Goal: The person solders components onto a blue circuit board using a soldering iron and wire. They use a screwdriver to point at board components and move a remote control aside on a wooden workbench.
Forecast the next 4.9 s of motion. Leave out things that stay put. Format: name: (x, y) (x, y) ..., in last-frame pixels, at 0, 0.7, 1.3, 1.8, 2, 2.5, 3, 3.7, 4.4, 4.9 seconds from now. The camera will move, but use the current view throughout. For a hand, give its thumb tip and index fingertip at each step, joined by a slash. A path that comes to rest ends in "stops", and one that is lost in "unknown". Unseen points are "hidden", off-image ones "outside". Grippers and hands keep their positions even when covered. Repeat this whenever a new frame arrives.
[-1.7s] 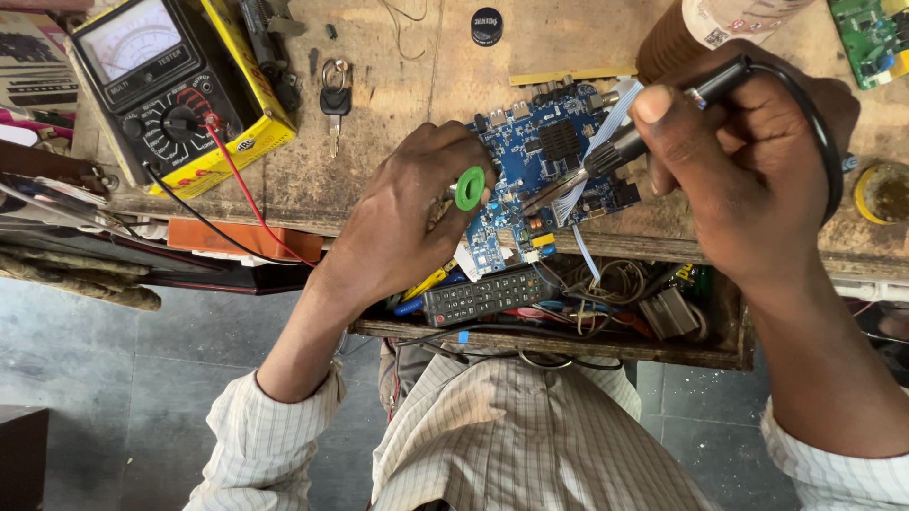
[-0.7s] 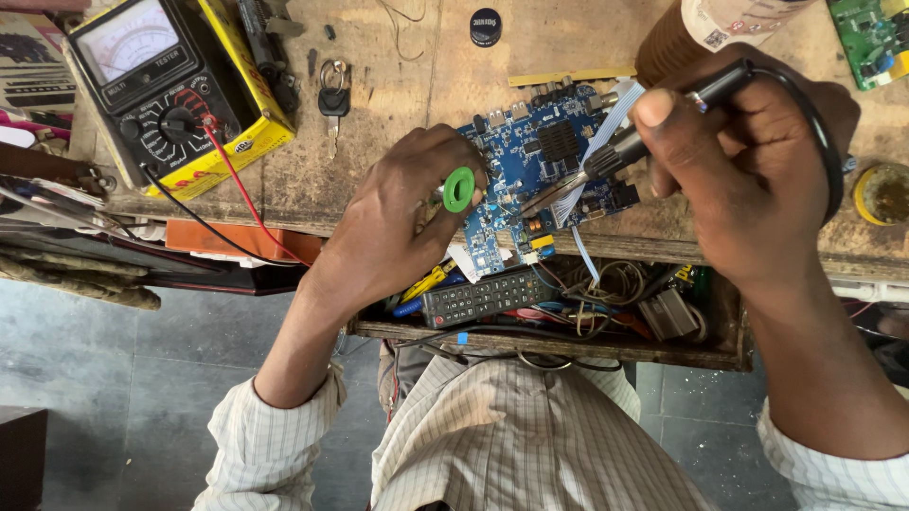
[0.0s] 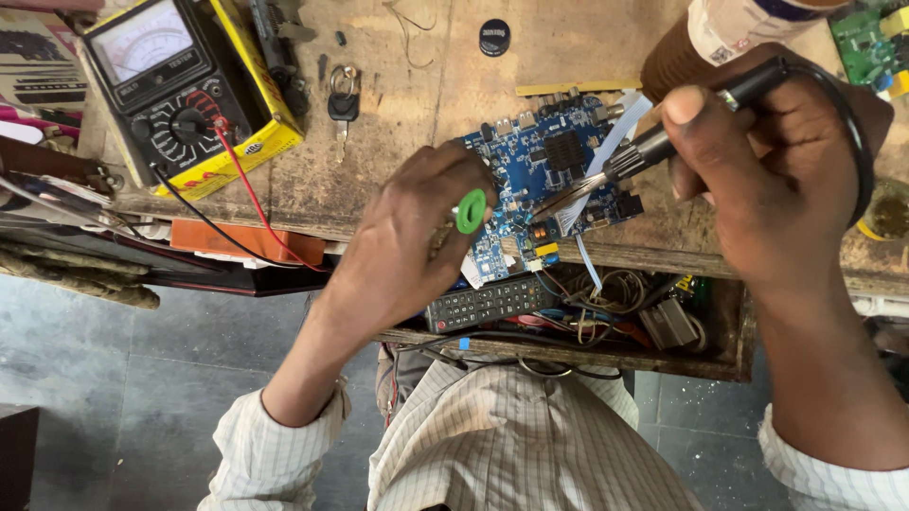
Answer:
black soldering iron: (655, 145) (621, 122) (601, 123) (585, 128) (581, 126) (579, 126) (578, 128) (571, 130) stops
green solder wire spool: (470, 210) (485, 233) (488, 242) hidden hidden hidden hidden (457, 245) stops
left hand: (462, 223)/(480, 198) (466, 246)/(494, 202) (471, 252)/(493, 212) (477, 253)/(497, 220) (480, 250)/(499, 225) (484, 252)/(503, 218) (477, 251)/(497, 221) (444, 264)/(462, 214) stops
right hand: (685, 103)/(688, 132) (631, 63)/(641, 92) (592, 74)/(627, 117) (571, 90)/(621, 132) (570, 88)/(610, 126) (565, 79)/(605, 122) (564, 79)/(602, 114) (559, 78)/(587, 108) stops

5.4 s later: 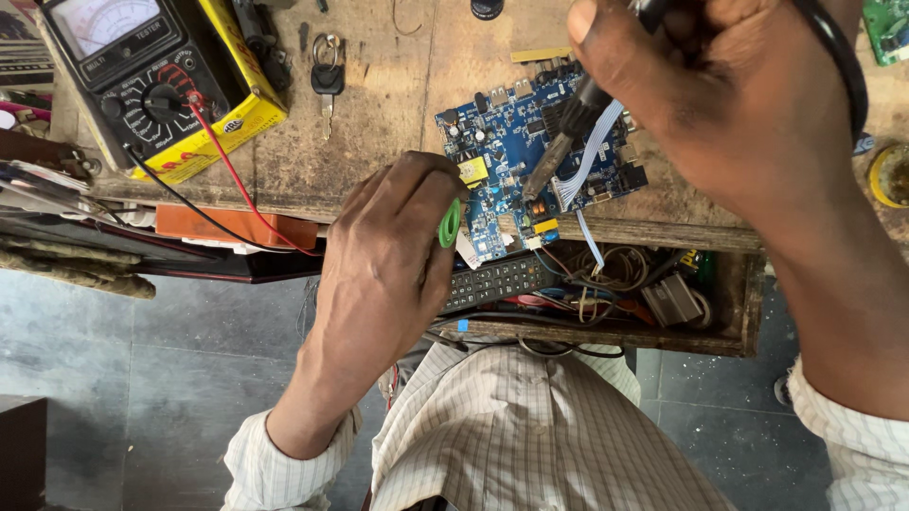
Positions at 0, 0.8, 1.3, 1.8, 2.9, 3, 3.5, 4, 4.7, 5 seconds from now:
black soldering iron: (592, 92) (747, 130) (799, 282) (730, 378) (736, 351) (734, 351) stops
green solder wire spool: (449, 223) (432, 277) (482, 315) (493, 324) (524, 345) (527, 346) (531, 350) (531, 348) (524, 340) (511, 332)
blue circuit board: (537, 155) (550, 162) (538, 193) (532, 199) (556, 211) (557, 211) (560, 217) (562, 216) (553, 208) (535, 202)
left hand: (442, 236)/(457, 188) (493, 269)/(466, 275) (553, 305)/(515, 320) (558, 307)/(524, 332) (562, 308)/(540, 340) (565, 306)/(544, 339) (563, 310)/(544, 340) (559, 309)/(542, 340) (559, 308)/(539, 336) (559, 299)/(532, 329)
right hand: (585, 24)/(609, 43) (844, 68)/(824, 91) (889, 316)/(840, 301) (802, 415)/(780, 367) (806, 387)/(783, 357) (803, 391)/(781, 356) (801, 391)/(777, 353) (791, 392)/(770, 350) (806, 386)/(787, 348) (793, 390)/(779, 351)

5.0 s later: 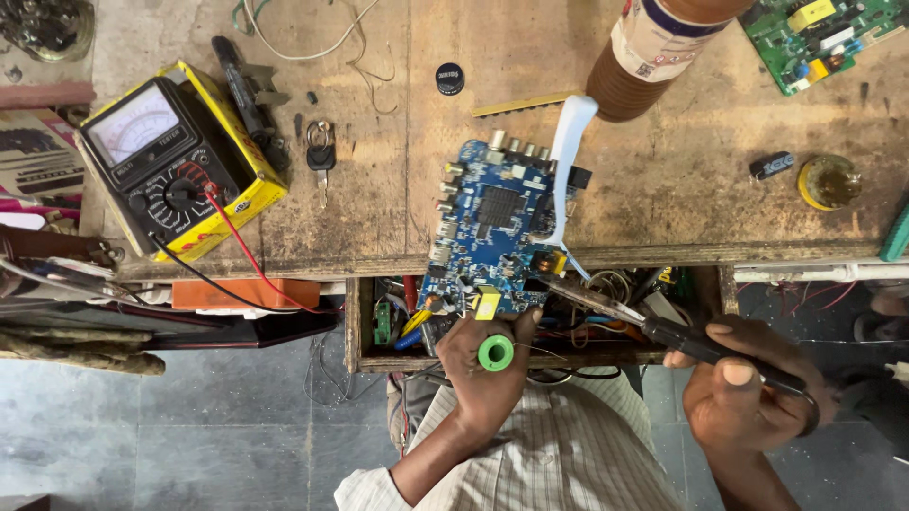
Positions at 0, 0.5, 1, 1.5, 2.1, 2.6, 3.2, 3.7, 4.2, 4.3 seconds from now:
black soldering iron: (677, 336) (699, 342) outside hidden hidden hidden hidden hidden hidden hidden
green solder wire spool: (496, 353) (475, 343) (433, 345) (407, 341) (346, 209) (350, 219) stops
blue circuit board: (497, 233) (482, 225) (428, 235) (475, 223) stops
left hand: (531, 315)/(511, 346) (529, 317)/(500, 344) (520, 321)/(500, 331) (467, 306)/(432, 317) (378, 212)/(354, 192) (441, 343)/(424, 315) (403, 335)/(384, 329) (372, 335)/(365, 319) (389, 354)/(390, 335) (387, 354)/(389, 335)
right hand: (732, 361)/(720, 331) (761, 371)/(748, 334) outside outside (812, 296)/(808, 278) (641, 353)/(612, 331) (613, 336)/(599, 314) (598, 334)/(590, 315) (578, 373)/(575, 344) (574, 373)/(576, 347)

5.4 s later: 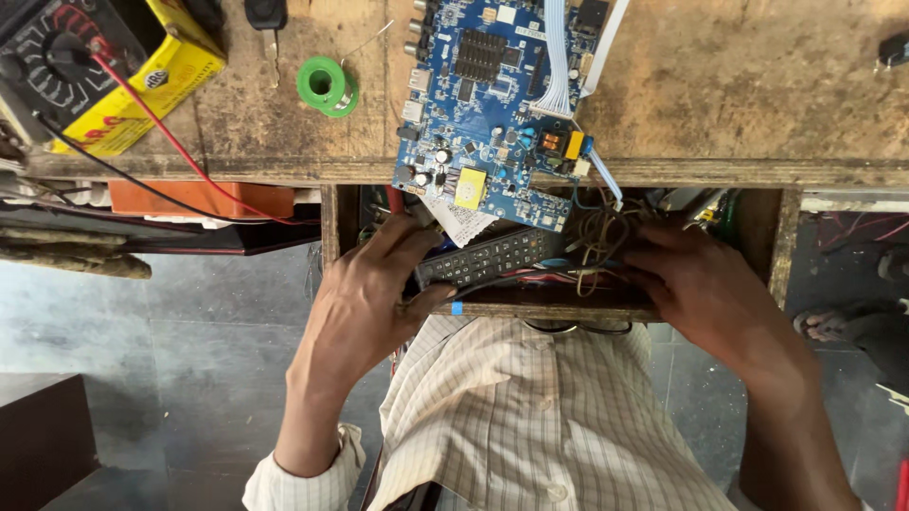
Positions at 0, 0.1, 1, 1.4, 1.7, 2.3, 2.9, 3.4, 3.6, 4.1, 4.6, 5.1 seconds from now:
black remote control: (486, 260) (481, 259) (444, 257) (446, 260) (450, 256) (470, 261) stops
blue toothbrush: (582, 265) (571, 263) (636, 274) (649, 274) (662, 269) (735, 288) (699, 281) (655, 269) (644, 263) (606, 263) (564, 207) (557, 199)
tangled coil of beige wire: (599, 234) (599, 234) (599, 234) (599, 234) (599, 234) (638, 248) (606, 241) stops
left hand: (442, 292)/(434, 237) (439, 292)/(429, 241) (401, 274)/(390, 239) (406, 282)/(399, 249) (409, 282)/(403, 255) (610, 379)/(623, 300) (530, 287)/(526, 277) (506, 281)/(501, 247) (501, 278)/(489, 255) (443, 262)/(453, 236) (482, 228)/(454, 167) (473, 226)/(454, 172)
right hand: (635, 282)/(610, 263) (624, 277)/(607, 258) (718, 287)/(716, 271) (729, 279)/(727, 261) (748, 274)/(746, 260) (731, 233)/(727, 215) (776, 279)/(774, 255) (794, 267)/(797, 247) (757, 277)/(761, 254) (643, 299)/(635, 248) (604, 258)/(607, 231) (614, 261)/(599, 220)

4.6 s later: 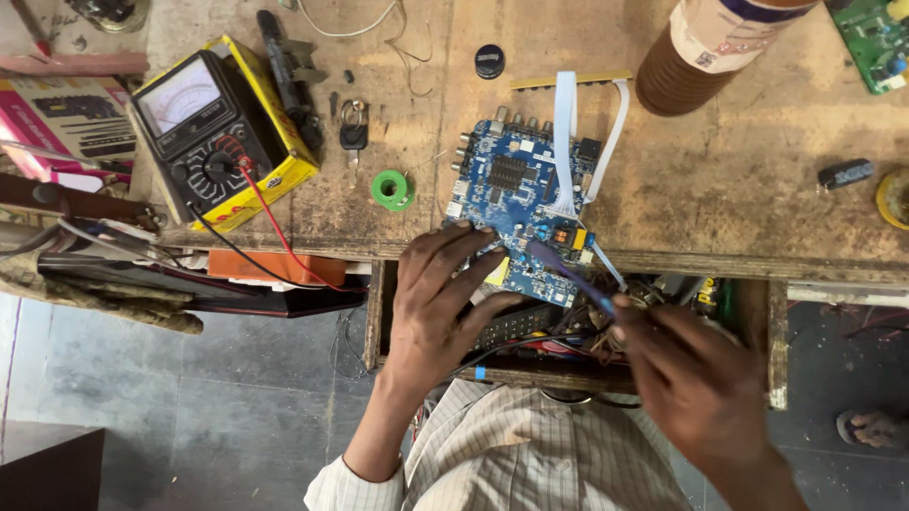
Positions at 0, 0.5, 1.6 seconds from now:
blue toothbrush: (587, 288) (580, 282) (625, 299)
right hand: (621, 334)/(623, 312) (629, 338)/(615, 302) (676, 347)/(670, 315)

